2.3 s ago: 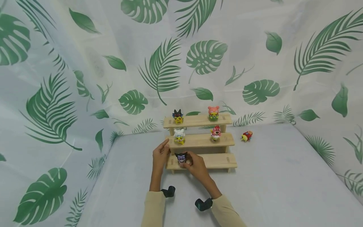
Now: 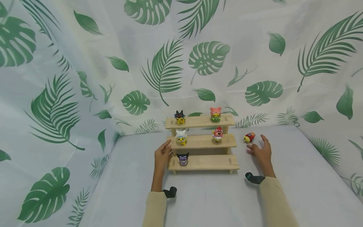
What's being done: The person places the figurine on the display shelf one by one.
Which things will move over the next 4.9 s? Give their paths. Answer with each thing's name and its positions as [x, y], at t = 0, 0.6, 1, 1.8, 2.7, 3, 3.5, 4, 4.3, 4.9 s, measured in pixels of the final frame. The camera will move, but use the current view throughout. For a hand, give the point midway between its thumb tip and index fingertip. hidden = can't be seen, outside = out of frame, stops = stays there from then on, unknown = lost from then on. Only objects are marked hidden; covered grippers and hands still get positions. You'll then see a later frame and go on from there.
red and yellow figurine: [249, 138] [249, 138] [249, 141] [256, 144] [259, 145] [255, 148] [254, 146] [251, 146] [250, 147] [247, 147]
right hand: [263, 139] [255, 139] [254, 139] [258, 140] [261, 141] [260, 140] [261, 140] [260, 144] [256, 147] [251, 146]

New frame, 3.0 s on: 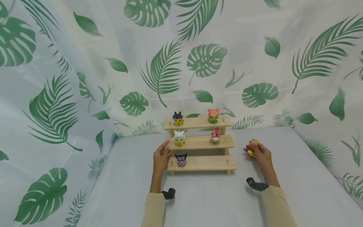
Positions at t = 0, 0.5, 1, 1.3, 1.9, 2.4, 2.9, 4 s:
red and yellow figurine: [251, 148] [251, 146] [248, 146] [247, 147] [244, 147] [235, 149] [221, 155] [217, 158]
right hand: [256, 141] [258, 140] [257, 145] [253, 148] [248, 147] [237, 150] [225, 155] [221, 158]

